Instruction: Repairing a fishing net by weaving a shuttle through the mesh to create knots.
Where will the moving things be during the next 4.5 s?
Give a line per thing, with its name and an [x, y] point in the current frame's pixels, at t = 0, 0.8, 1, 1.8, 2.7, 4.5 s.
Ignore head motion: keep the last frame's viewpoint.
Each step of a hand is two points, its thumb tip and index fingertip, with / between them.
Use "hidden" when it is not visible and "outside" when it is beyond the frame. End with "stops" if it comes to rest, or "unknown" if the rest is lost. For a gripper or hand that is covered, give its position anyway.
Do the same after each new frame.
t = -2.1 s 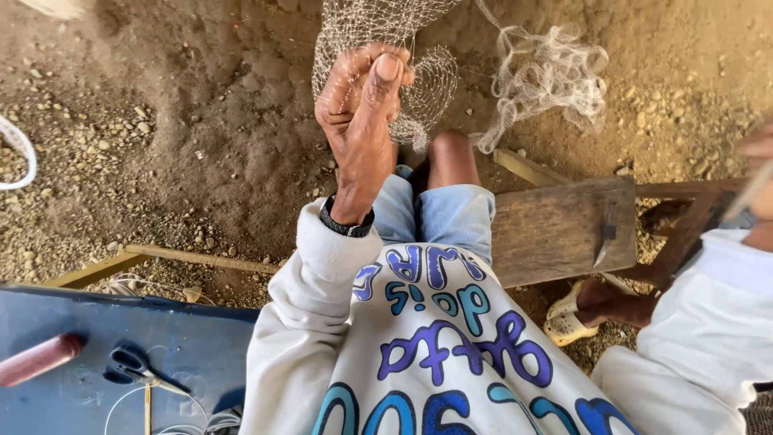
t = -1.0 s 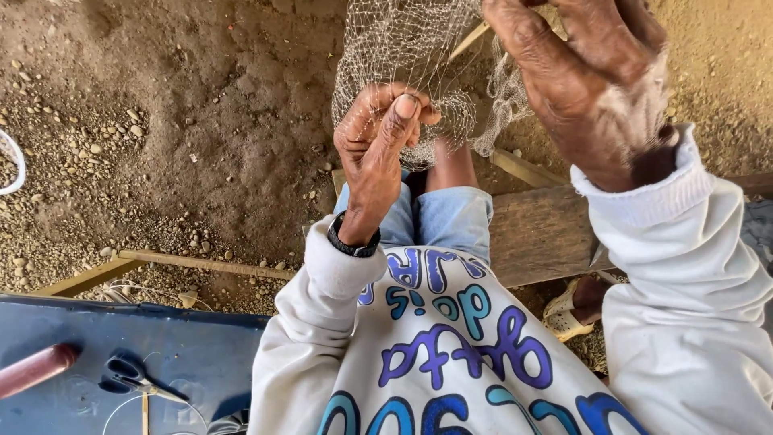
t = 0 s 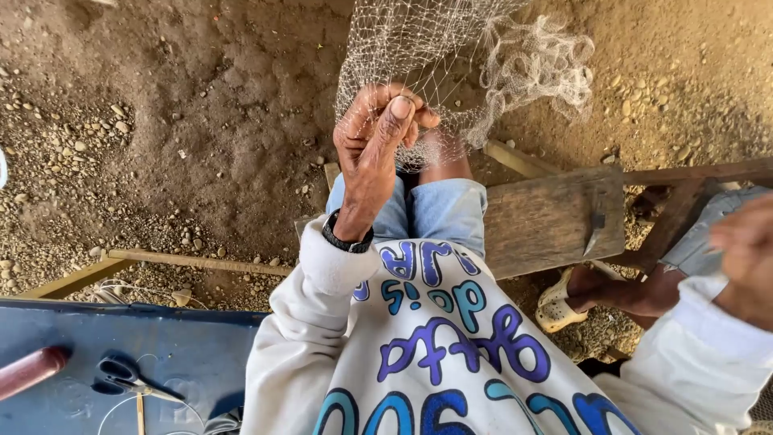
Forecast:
white mesh fishing net: [411, 51] [425, 70] [424, 70] [421, 72] [435, 60] [468, 68]
wooden netting shuttle: [482, 191] [514, 257] [500, 263] hidden hidden hidden
left hand: [402, 108]/[416, 100] [420, 117]/[429, 119] [431, 122]/[433, 119] [446, 130]/[439, 122] [460, 121]/[459, 105] [481, 133]/[481, 113]
right hand: [730, 255]/[722, 247] [524, 263]/[509, 250] [517, 270]/[497, 259] [423, 353]/[391, 342] [476, 210]/[445, 180] [495, 256]/[479, 251]

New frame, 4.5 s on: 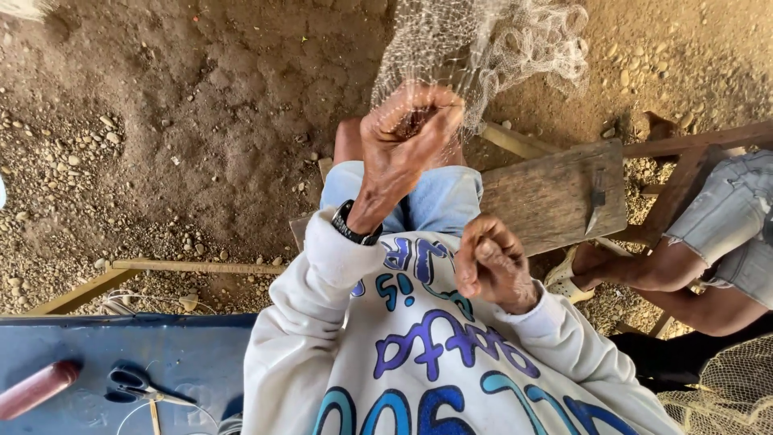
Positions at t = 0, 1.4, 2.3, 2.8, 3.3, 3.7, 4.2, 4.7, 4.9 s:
white mesh fishing net: [435, 51] [439, 75] [434, 67] [418, 66] [390, 53] [404, 53] [412, 52] [397, 48] [404, 52]
wooden netting shuttle: hidden [445, 225] [511, 227] [522, 162] [540, 46] [480, 97] [431, 127] [470, 259] [442, 312]
left hand: [455, 120]/[453, 98] [449, 136]/[454, 120] [433, 125]/[433, 106] [438, 129]/[430, 135] [423, 122]/[420, 120] [378, 111]/[417, 127] [438, 127]/[433, 108] [414, 102]/[411, 98] [412, 111]/[422, 86]
right hand: [481, 246]/[465, 241] [445, 243]/[440, 223] [540, 255]/[521, 229] [393, 301]/[357, 277] [540, 56]/[508, 69] [490, 121]/[505, 79] [495, 111]/[447, 101] [519, 271]/[461, 250] [414, 293]/[407, 298]

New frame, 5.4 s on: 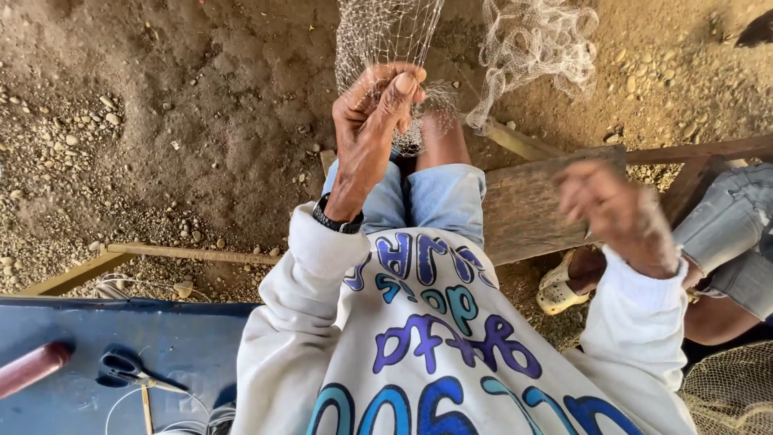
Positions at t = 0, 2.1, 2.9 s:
white mesh fishing net: [389, 39] [406, 30] [413, 38]
wooden netting shuttle: hidden [673, 328] [518, 116]
left hand: [407, 86]/[419, 73] [453, 103]/[441, 80] [436, 104]/[456, 93]
right hand: [636, 207]/[565, 181] [757, 378]/outside [532, 125]/[527, 112]

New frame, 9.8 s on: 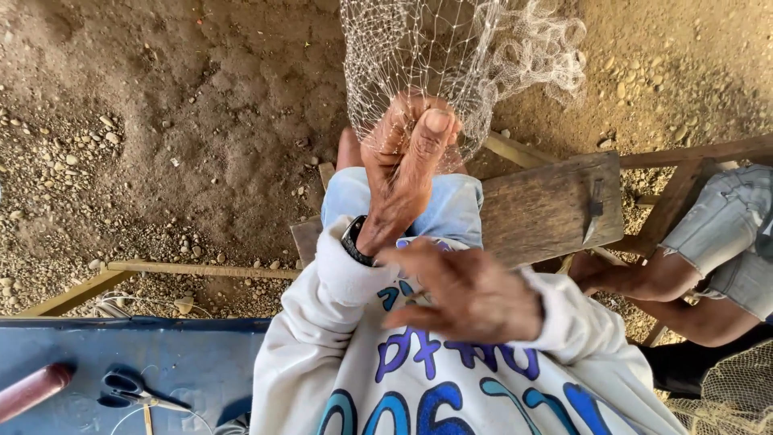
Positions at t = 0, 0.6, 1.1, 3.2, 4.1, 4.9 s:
white mesh fishing net: [417, 54] [420, 52] [432, 55] [447, 52] [429, 21] [419, 49]
wooden netting shuttle: hidden [488, 120] [492, 128] [749, 158] [503, 131] [473, 165]
left hand: [425, 112]/[445, 124] [438, 119]/[448, 130] [450, 123]/[457, 138] [481, 127]/[480, 117] [450, 93]/[459, 82] [417, 91]/[423, 102]
right hand: [393, 315]/[393, 249] [521, 122]/[499, 113] [489, 126]/[504, 106] [768, 225]/[739, 221] [484, 142]/[485, 133] [450, 162]/[474, 162]

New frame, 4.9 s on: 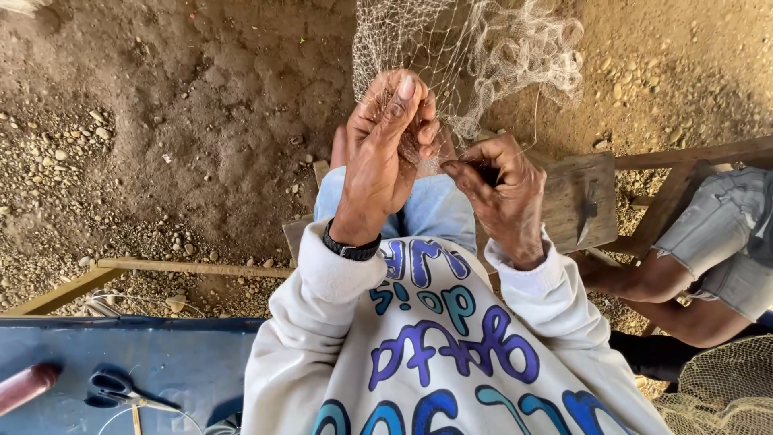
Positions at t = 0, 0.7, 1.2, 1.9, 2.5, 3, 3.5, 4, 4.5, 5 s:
white mesh fishing net: [417, 46] [410, 59] [406, 57] [374, 52] [347, 44] [330, 39] [333, 34] [338, 40] [348, 43] [314, 37]
wooden netting shuttle: [471, 166] [456, 191] [452, 198] [565, 222] [664, 242] [672, 116] [452, 31] [427, 12] [427, 42] [475, 128]
left hand: [414, 90]/[420, 101] [437, 119]/[437, 112] [421, 112]/[420, 112] [389, 103]/[406, 91] [349, 95]/[362, 90] [328, 97]/[339, 82] [328, 110]/[336, 97] [334, 110]/[343, 102] [336, 103]/[344, 96] [310, 103]/[328, 95]
right hand: [448, 162]/[472, 163] [435, 194]/[446, 183] [424, 200]/[435, 190] [577, 198]/[565, 177] [705, 206]/[690, 195] [683, 102]/[676, 103] outside outside outside [612, 197]/[568, 174]

